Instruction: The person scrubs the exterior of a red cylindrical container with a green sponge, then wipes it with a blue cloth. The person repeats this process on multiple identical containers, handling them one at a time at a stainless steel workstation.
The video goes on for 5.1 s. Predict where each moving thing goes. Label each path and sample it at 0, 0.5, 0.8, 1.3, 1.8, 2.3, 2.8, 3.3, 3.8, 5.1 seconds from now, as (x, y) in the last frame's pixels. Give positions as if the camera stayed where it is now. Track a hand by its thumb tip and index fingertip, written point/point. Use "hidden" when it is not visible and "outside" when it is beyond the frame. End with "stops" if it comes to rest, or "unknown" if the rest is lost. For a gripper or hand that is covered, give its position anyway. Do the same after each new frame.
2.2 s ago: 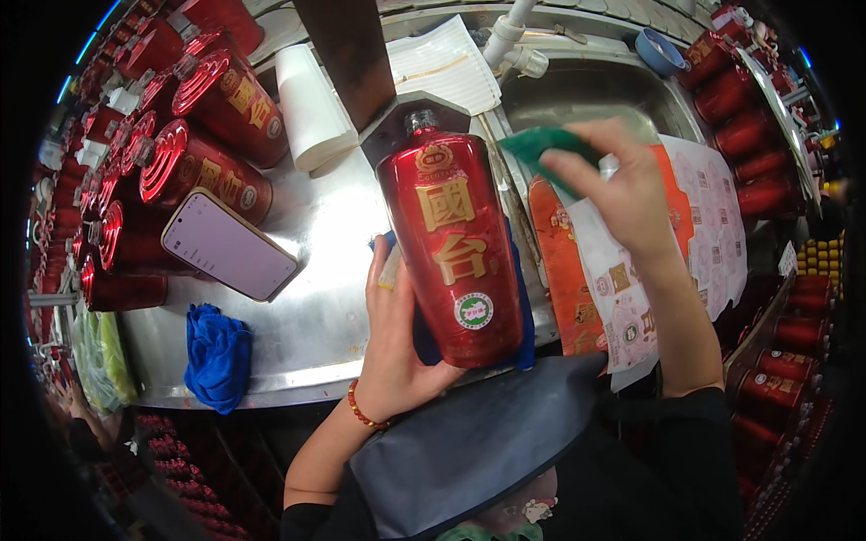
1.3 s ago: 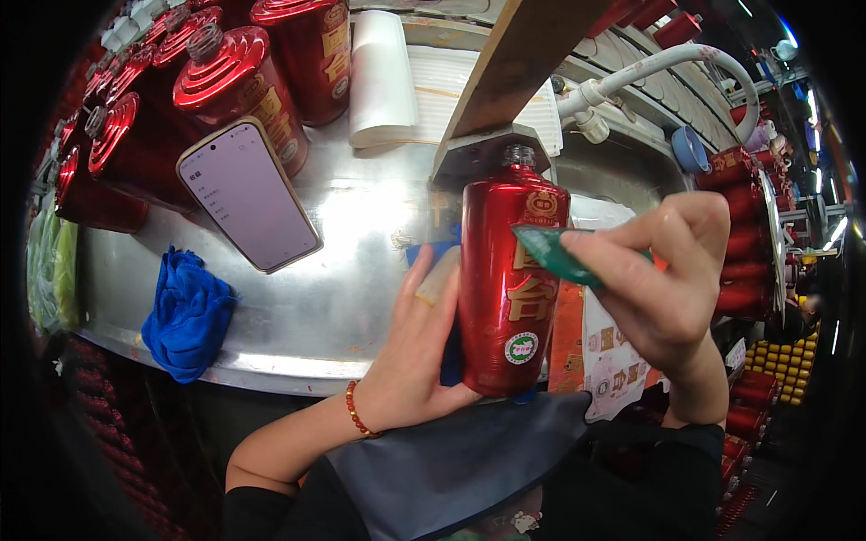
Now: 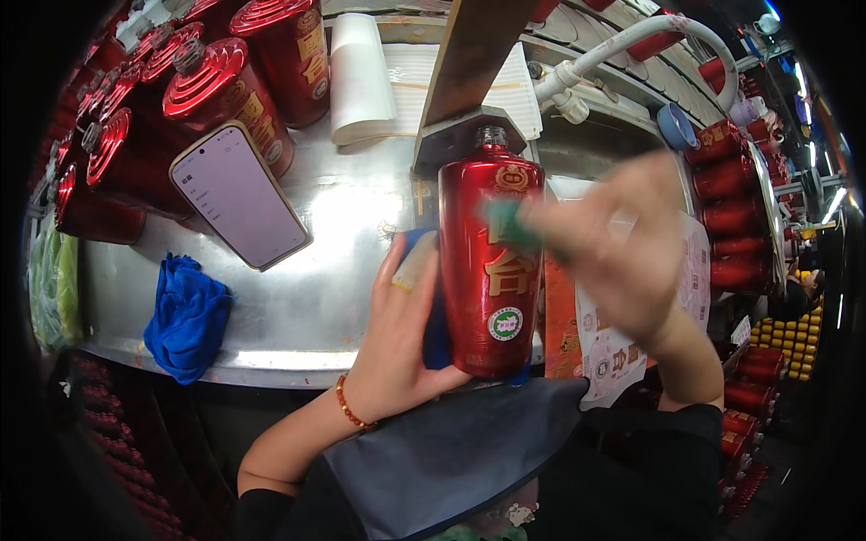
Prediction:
red bottle with gold lettering: (491, 260) (485, 259) (485, 259) (485, 259) (485, 259) (489, 258) (499, 258) (490, 259) (489, 259) (464, 253)
green scraper pad: (511, 223) (513, 332) (594, 207) (654, 337) (616, 335) (550, 313) (511, 340) (570, 196) (537, 183) (561, 235)
crumpled blue cloth: (187, 318) (193, 306) (201, 314) (530, 295) (405, 385) (298, 317) stops
left hand: (476, 368)/(436, 249) (188, 322)/(164, 288) (186, 327)/(170, 303) (511, 347)/(558, 312) (369, 395)/(378, 370) (494, 346)/(438, 225) (489, 341)/(465, 239) (482, 359)/(437, 239) (484, 363)/(437, 242) (457, 362)/(414, 247)
right hand: (554, 265)/(533, 238) (547, 333)/(531, 324) (582, 242)/(573, 223) (636, 358)/(651, 333) (600, 353)/(611, 329) (565, 347)/(540, 326) (540, 365)/(513, 353) (563, 225)/(556, 195) (563, 199)/(548, 172) (562, 252)/(568, 231)

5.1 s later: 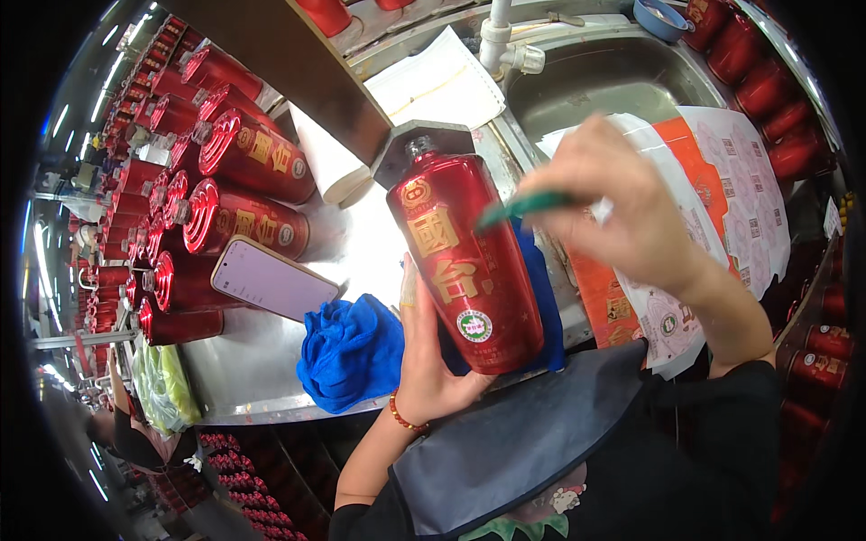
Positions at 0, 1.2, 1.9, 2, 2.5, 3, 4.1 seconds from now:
green scraper pad: (525, 208) (484, 265) (756, 293) (745, 327) (733, 324) (769, 315) (671, 90)
clear decal with gold print: hidden hidden hidden hidden (747, 271) (747, 231) (602, 70)
left hand: (504, 357)/(425, 265) (498, 355)/(432, 267) (477, 327)/(417, 255) (475, 326)/(414, 260) (486, 330)/(422, 266) (492, 332)/(436, 266) (525, 337)/(468, 262)
right hand: (540, 224)/(525, 203) (511, 272)/(503, 259) (769, 254)/(748, 270) (761, 275)/(736, 306) (744, 287)/(736, 291) (752, 253)/(744, 216) (626, 56)/(615, 52)

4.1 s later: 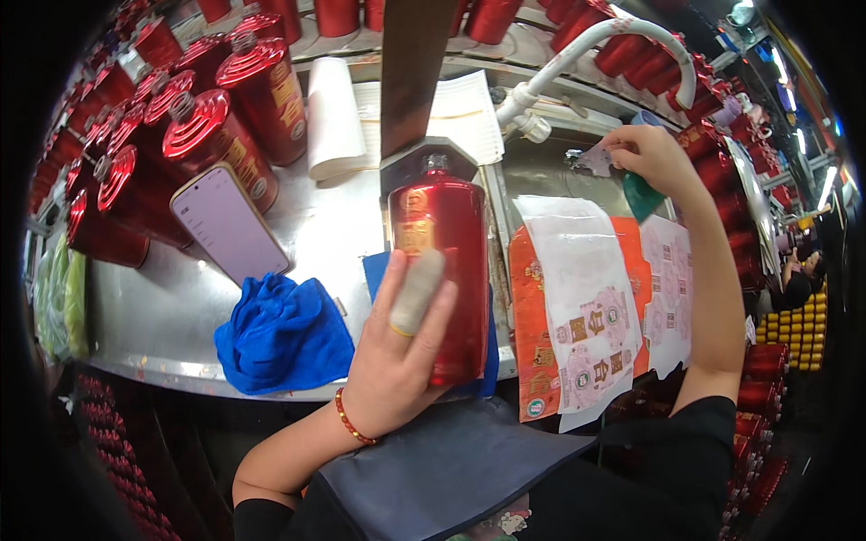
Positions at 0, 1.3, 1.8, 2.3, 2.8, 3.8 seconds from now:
green scraper pad: (641, 196) (557, 275) (525, 331) (524, 344) stops
clear decal with gold print: (591, 161) (470, 286) (439, 280) (444, 281) (448, 283) (449, 292)
left hand: (461, 363)/(447, 278) (452, 297)/(407, 214) (463, 337)/(419, 218) (457, 342)/(423, 225) (433, 314)/(410, 225) (423, 296)/(402, 228)
right hand: (617, 158)/(609, 151) (476, 232)/(479, 206) (480, 282)/(466, 243) (476, 302)/(458, 254) (476, 315)/(459, 259) (474, 305)/(456, 259)

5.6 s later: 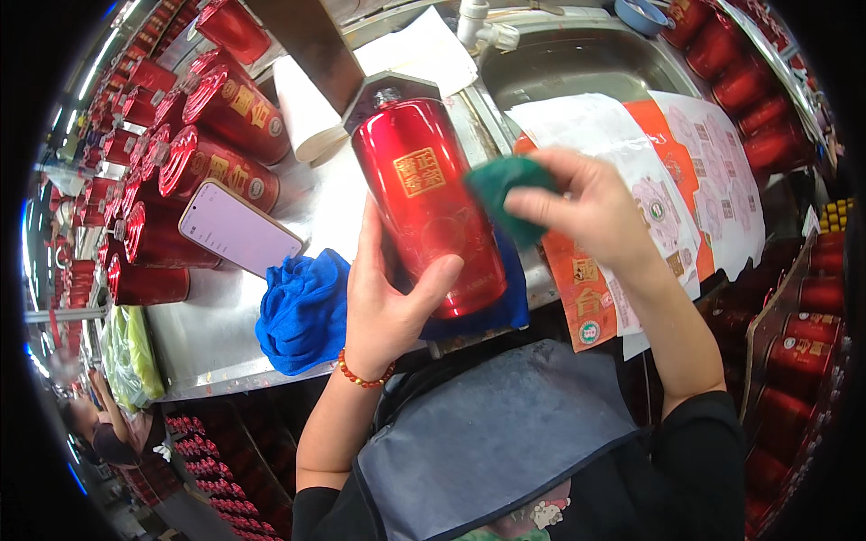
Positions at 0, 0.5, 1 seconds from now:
green scraper pad: (511, 192) (552, 149) (469, 342)
clear decal with gold print: (436, 216) (438, 212) (464, 207)
left hand: (457, 258)/(399, 181) (477, 337)/(374, 186) (477, 290)/(379, 186)
right hand: (517, 195)/(507, 170) (538, 183)/(526, 152) (527, 310)/(489, 292)

